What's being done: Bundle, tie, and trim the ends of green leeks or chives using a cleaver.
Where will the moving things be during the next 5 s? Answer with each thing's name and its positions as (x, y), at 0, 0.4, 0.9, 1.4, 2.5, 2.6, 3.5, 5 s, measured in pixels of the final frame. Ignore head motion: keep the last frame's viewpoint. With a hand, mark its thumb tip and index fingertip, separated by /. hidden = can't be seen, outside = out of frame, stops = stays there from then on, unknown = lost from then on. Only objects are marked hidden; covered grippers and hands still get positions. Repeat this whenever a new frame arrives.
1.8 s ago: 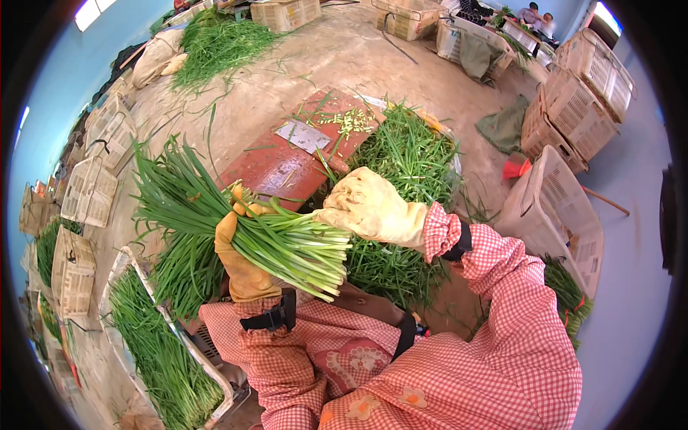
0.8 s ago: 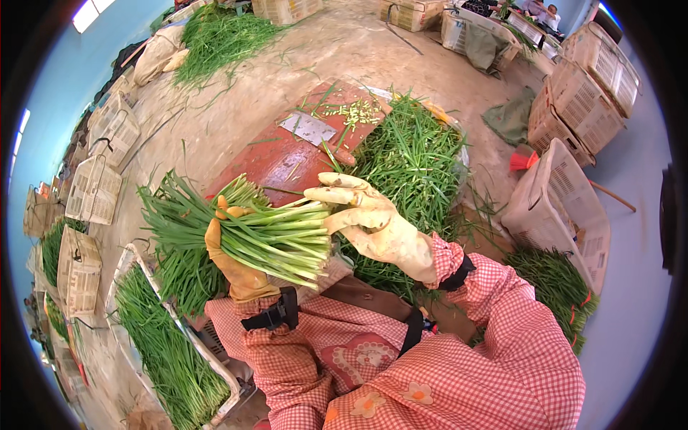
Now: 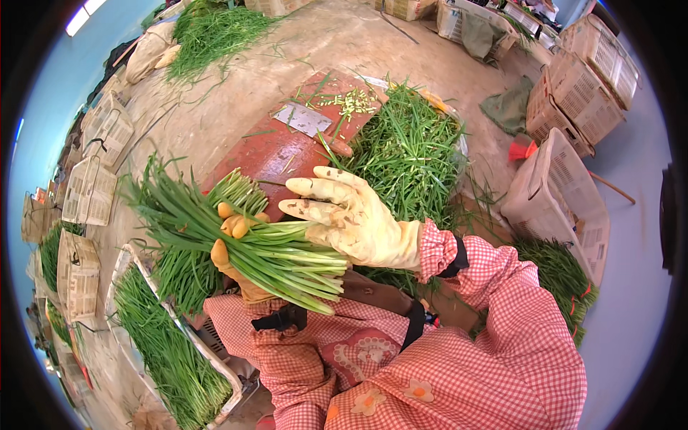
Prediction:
bunch of green chives: (234, 243) (229, 248) (232, 255) (220, 250) (206, 230) (211, 228) (219, 230) (223, 226)
left hand: (217, 243)/(225, 210) (211, 255)/(212, 221) (220, 269)/(223, 225) (194, 246)/(198, 231) (179, 226)/(183, 209) (183, 226)/(190, 209) (199, 225)/(206, 215) (203, 216)/(211, 207)
right hand: (317, 241)/(293, 220) (388, 223)/(368, 203) (346, 270)/(346, 252) (404, 223)/(391, 211) (336, 222)/(318, 212) (292, 229)/(290, 221) (287, 239)/(283, 225) (346, 213)/(344, 210)

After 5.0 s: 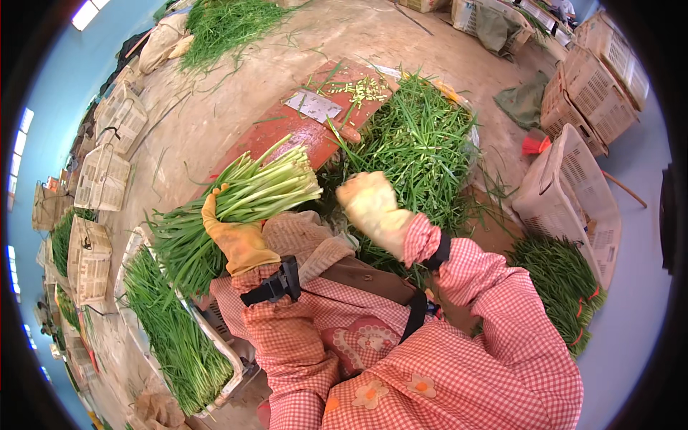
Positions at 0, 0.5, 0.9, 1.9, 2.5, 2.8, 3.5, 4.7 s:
bunch of green chives: (229, 206) (220, 204) (212, 210) (206, 218) (201, 232) (215, 218) (198, 234) (202, 202)
left hand: (210, 196)/(218, 188) (211, 191)/(220, 182) (205, 202)/(207, 188) (215, 212)/(209, 188) (198, 228)/(194, 210) (216, 208)/(213, 189) (190, 230)/(186, 212) (245, 200)/(232, 179)
right hand: (352, 198)/(350, 195) (316, 203)/(300, 174) (393, 170)/(382, 166) (293, 209)/(278, 189) (423, 199)/(423, 194) (366, 189)/(368, 170) (380, 277)/(370, 257) (301, 243)/(287, 167)

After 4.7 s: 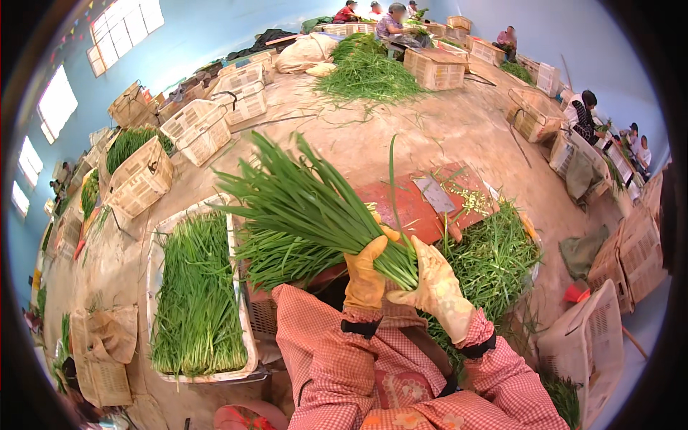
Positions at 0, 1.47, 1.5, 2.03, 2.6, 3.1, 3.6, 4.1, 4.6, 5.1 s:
bunch of green chives: (339, 220) (316, 222) (314, 224) (315, 233) (319, 236) (317, 234) stops
left hand: (383, 241)/(378, 219) (255, 219)/(258, 210) (250, 225)/(250, 216) (254, 185)/(243, 171) (312, 224)/(309, 221) (315, 244)/(311, 237) (305, 244)/(303, 241) (313, 254)/(305, 248) (316, 247)/(305, 251) (317, 254)/(307, 261)
right hand: (394, 295)/(419, 234) (370, 220)/(359, 202) (369, 220)/(359, 205) (362, 220)/(351, 206) (359, 222)/(348, 208) stops

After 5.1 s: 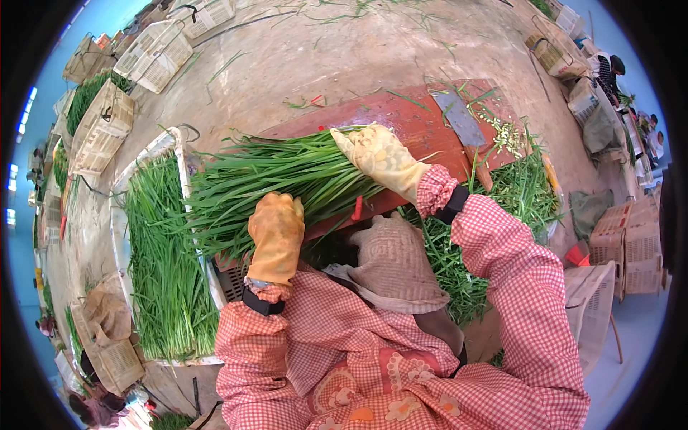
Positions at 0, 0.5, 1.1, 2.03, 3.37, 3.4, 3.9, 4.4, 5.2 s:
bunch of green chives: (292, 176) (291, 180) (286, 184) (289, 182) (305, 174) (307, 173) (299, 177) (301, 186) (295, 174)
left hand: (299, 201)/(287, 209) (239, 314)/(241, 314) (268, 363)/(265, 370) (226, 318)/(219, 317) (339, 202)/(326, 138) (337, 201)/(326, 138) (334, 199)/(329, 142) (341, 224)/(327, 156) (327, 199)/(318, 139)
right hand: (360, 151)/(337, 130) (361, 149)/(340, 126) (362, 147)/(340, 125) (368, 147)/(345, 126) (405, 158)/(394, 134) (416, 158)/(408, 133) (336, 130)/(339, 115) (335, 154)/(341, 151) (326, 140)/(334, 148)

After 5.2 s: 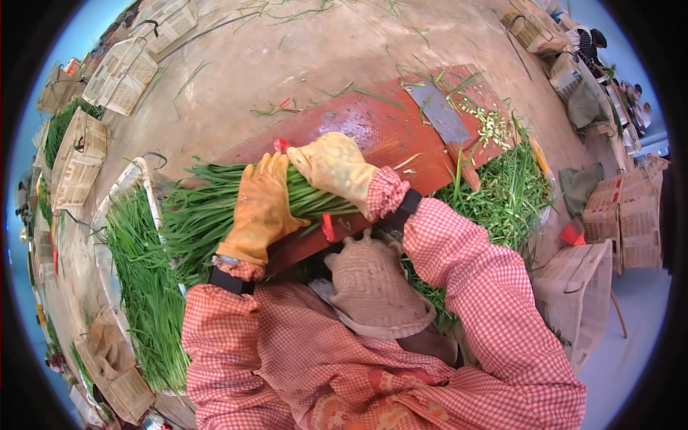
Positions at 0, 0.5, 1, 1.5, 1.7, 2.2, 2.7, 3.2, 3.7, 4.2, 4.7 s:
bunch of green chives: (263, 199) (273, 198) (270, 195) (266, 197) (270, 195) (271, 192) (265, 198) (261, 203) (261, 203) (261, 203) (272, 219)
red tie strip: (328, 227) (326, 221) (322, 184) (314, 225) (288, 149) (284, 150) (286, 151) (298, 195) (305, 197) (304, 200) (310, 211)
left hand: (302, 219)/(283, 157) (303, 217)/(288, 164) (305, 228)/(285, 157) (297, 215)/(277, 162) (300, 212)/(283, 167) (300, 209)/(294, 169) (287, 177)/(286, 168) (283, 173)/(280, 171) (288, 176)/(284, 177) (281, 179)/(276, 176) (293, 179)/(289, 177)
right hand: (291, 158)/(302, 164) (326, 227)/(337, 231) (316, 194)/(316, 204) (312, 250)/(322, 243) (306, 232)/(310, 226) (283, 185)/(284, 180) (288, 180)/(293, 173) (288, 165)/(290, 147) (281, 148)/(277, 146) (269, 158)/(276, 158) (295, 171)/(301, 171)

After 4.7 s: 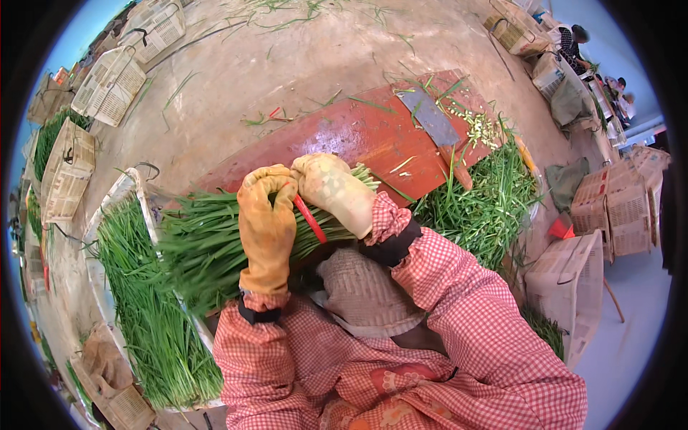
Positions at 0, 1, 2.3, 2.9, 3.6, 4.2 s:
red tie strip: (308, 218) hidden (320, 221) hidden hidden (283, 229)
left hand: (291, 187)/(286, 184) (290, 175)/(286, 179) (294, 186)/(289, 184) (302, 188)/(295, 190) (290, 196)/(280, 198) (286, 190)/(282, 184)
right hand: (290, 179)/(296, 179) (300, 182)/(303, 187) (294, 177)/(297, 179) (306, 204)/(297, 205) (271, 235)/(276, 221) (254, 258)/(256, 252)

